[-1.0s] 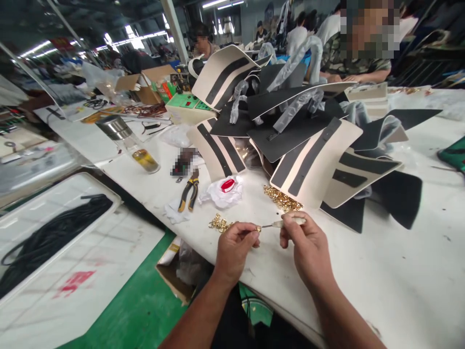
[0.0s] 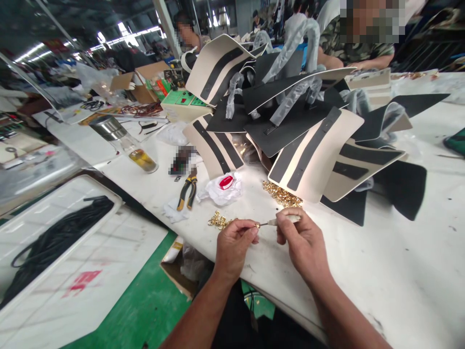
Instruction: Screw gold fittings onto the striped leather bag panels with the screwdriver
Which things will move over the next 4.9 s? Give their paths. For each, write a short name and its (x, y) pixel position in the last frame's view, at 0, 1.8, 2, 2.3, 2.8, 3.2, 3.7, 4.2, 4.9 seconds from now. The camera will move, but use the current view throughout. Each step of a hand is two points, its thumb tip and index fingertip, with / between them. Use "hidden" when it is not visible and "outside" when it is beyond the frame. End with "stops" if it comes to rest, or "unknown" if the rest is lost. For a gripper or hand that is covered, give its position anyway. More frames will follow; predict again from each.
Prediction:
small glue applicator with needle tip: (283, 220) hidden (302, 222) (293, 216) (290, 219) (291, 219) (287, 221) (292, 219) (337, 206)
small gold fitting: (257, 225) (227, 208) stops
small gold fitting: hidden hidden (276, 238) (269, 227) (267, 227) (267, 227) (266, 226) (263, 227) hidden

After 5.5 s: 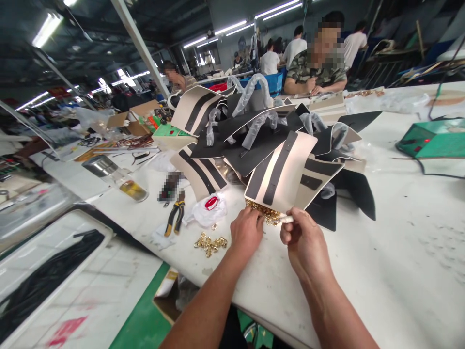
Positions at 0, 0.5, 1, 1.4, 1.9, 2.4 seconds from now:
small glue applicator with needle tip: (285, 219) (270, 228) (265, 231) (264, 233) (247, 244) (206, 237)
small gold fitting: hidden (244, 236) (243, 237) (244, 239) (228, 248) (205, 280)
left hand: (261, 219)/(263, 219) (245, 239)/(246, 237) (245, 240)/(246, 239) (245, 241)/(246, 239) (227, 249)/(231, 250) (196, 284)/(213, 282)
right hand: (290, 207)/(289, 216) (268, 219)/(270, 228) (260, 223)/(263, 229) (259, 228)/(260, 232) (244, 241)/(248, 251) (197, 240)/(200, 233)

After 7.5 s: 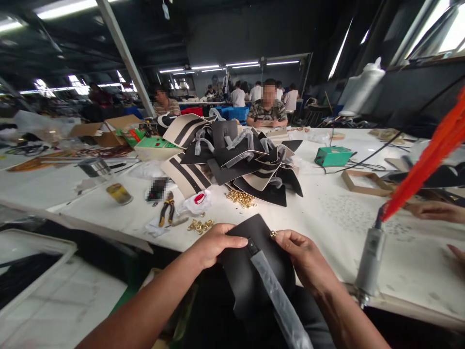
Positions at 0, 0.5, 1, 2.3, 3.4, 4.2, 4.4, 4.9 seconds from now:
striped cream and black leather bag panel: (258, 267) (256, 255) (263, 256) (244, 316) (257, 278) (264, 287) (264, 290) (266, 293)
small gold fitting: (273, 235) (272, 234) (268, 239) (241, 280) hidden hidden hidden hidden
left hand: (250, 244)/(249, 239) (250, 246)/(254, 241) (260, 249)/(267, 248) unknown
right hand: (277, 238)/(276, 242) (274, 237)/(272, 240) (271, 244)/(270, 244) outside/(258, 293) (267, 260)/(260, 254) (270, 239)/(269, 240) (270, 241)/(271, 244) (270, 243)/(272, 246)

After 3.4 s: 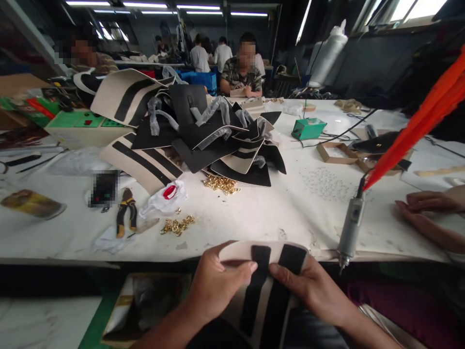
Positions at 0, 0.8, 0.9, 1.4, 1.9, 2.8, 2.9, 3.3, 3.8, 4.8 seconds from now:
striped cream and black leather bag panel: (260, 291) (261, 282) (261, 284) (264, 286) (261, 257) (258, 252) (260, 254) (260, 271) (261, 277) (261, 283)
left hand: (256, 264)/(259, 253) (255, 231)/(254, 223) (253, 232)/(254, 225) (250, 231)/(249, 209) (252, 230)/(255, 222) (252, 231)/(254, 223) (253, 232)/(254, 224) (257, 235)/(256, 225) (259, 236)/(256, 225) (263, 240)/(257, 226)
right hand: (271, 267)/(258, 256) (260, 229)/(259, 229) (260, 230)/(261, 231) (260, 231)/(262, 233) (275, 212)/(277, 210) (293, 195)/(293, 196) (292, 199)/(290, 200) (290, 197)/(291, 202) (289, 195)/(290, 198) (257, 230)/(256, 234)

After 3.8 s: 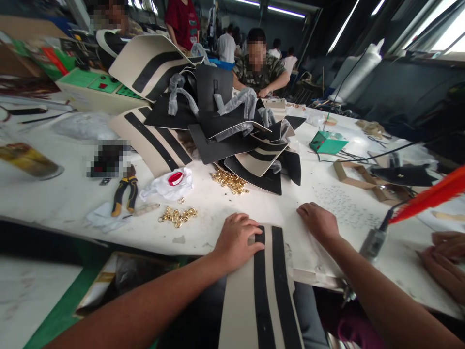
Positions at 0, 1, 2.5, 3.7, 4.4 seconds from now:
striped cream and black leather bag panel: (260, 293) (260, 299) (261, 304) (262, 301) (261, 297)
grey electric screwdriver: (367, 254) (367, 254) (367, 254) (316, 209) (305, 211)
right hand: (300, 208)/(300, 212) (264, 240)/(262, 244) (292, 240)/(292, 240) (278, 210)/(284, 218) (268, 211)/(275, 227)

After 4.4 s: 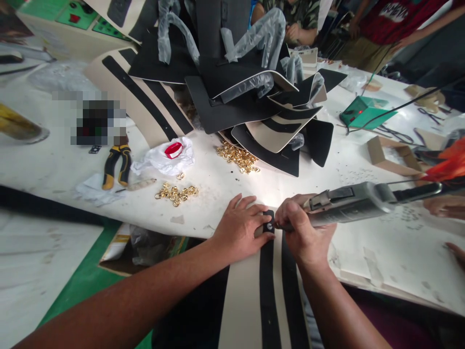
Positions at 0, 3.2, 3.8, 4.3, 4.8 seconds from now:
striped cream and black leather bag panel: (264, 289) (211, 305) (198, 298) (190, 293) (245, 319)
grey electric screwdriver: (343, 206) hidden hidden hidden (381, 274)
small gold fitting: (180, 175) (180, 175) (180, 180) (205, 170) (263, 287)
left hand: (273, 236)/(273, 222) (168, 332)/(197, 281) unknown

